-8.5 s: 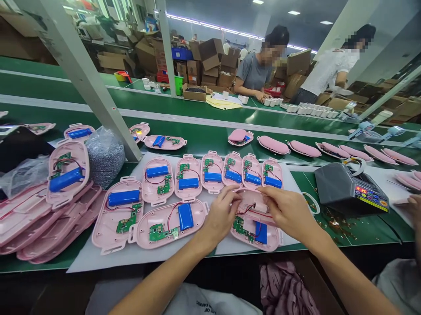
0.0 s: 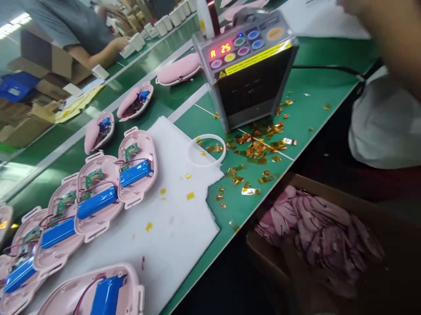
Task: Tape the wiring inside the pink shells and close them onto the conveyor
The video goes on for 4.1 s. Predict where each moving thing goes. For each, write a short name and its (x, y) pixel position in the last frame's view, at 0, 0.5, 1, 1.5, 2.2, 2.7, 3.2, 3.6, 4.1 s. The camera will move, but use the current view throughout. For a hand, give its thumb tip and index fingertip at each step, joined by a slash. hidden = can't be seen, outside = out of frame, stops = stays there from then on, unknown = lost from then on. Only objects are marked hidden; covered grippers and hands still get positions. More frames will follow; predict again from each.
pink padded cover: hidden hidden (286, 294) (118, 277) (118, 270) (132, 259) (143, 254) (147, 254) (147, 301)
pink shell with battery and circuit board: (92, 296) outside outside outside outside outside outside outside outside

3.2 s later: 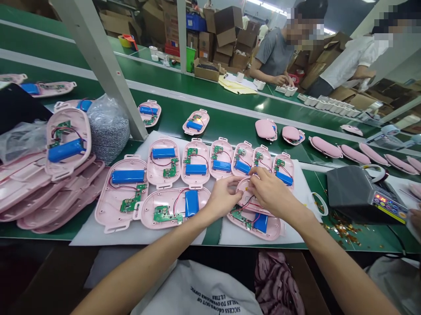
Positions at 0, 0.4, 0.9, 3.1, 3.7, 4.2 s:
pink padded cover: (255, 196) (257, 198) (238, 214) (259, 127) stops
pink shell with battery and circuit board: (255, 220) (255, 220) (235, 220) (257, 132) stops
pink shell with battery and circuit board: (196, 123) (196, 123) (196, 123) (242, 200) (245, 216) (247, 218)
left hand: (243, 193)/(248, 179) (245, 194)/(247, 182) (233, 209)/(249, 203) (239, 206)/(242, 203) (235, 198)/(235, 202) (234, 189)/(234, 193)
right hand: (250, 186)/(249, 187) (259, 185)/(263, 182) (244, 234)/(246, 203) unknown

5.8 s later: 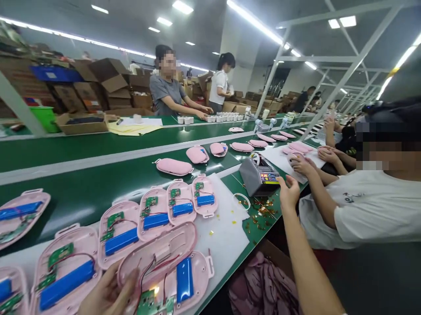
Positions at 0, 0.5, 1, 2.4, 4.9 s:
pink padded cover: hidden hidden hidden (171, 295) (160, 180)
pink shell with battery and circuit board: (172, 287) (172, 287) (172, 287) outside (161, 187)
pink shell with battery and circuit board: (18, 216) (18, 216) (18, 216) (18, 216) (177, 300)
right hand: (277, 177)/(280, 176) (280, 182)/(279, 183) (267, 199)/(267, 202) (175, 304)/(173, 304) unknown

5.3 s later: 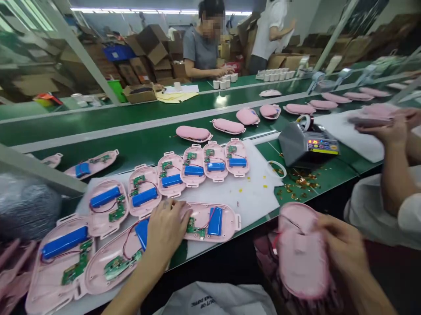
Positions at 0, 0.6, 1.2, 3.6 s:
pink padded cover: (303, 252) (205, 214) (184, 205) (186, 195)
pink shell with battery and circuit board: (205, 222) (202, 233) stops
left hand: (191, 210)/(187, 206) (174, 223)/(180, 223) (180, 212)/(170, 201) (180, 202)/(178, 201)
right hand: (303, 217)/(303, 223) (203, 200)/(191, 206) (179, 201)/(179, 198) (314, 162)/(313, 163)

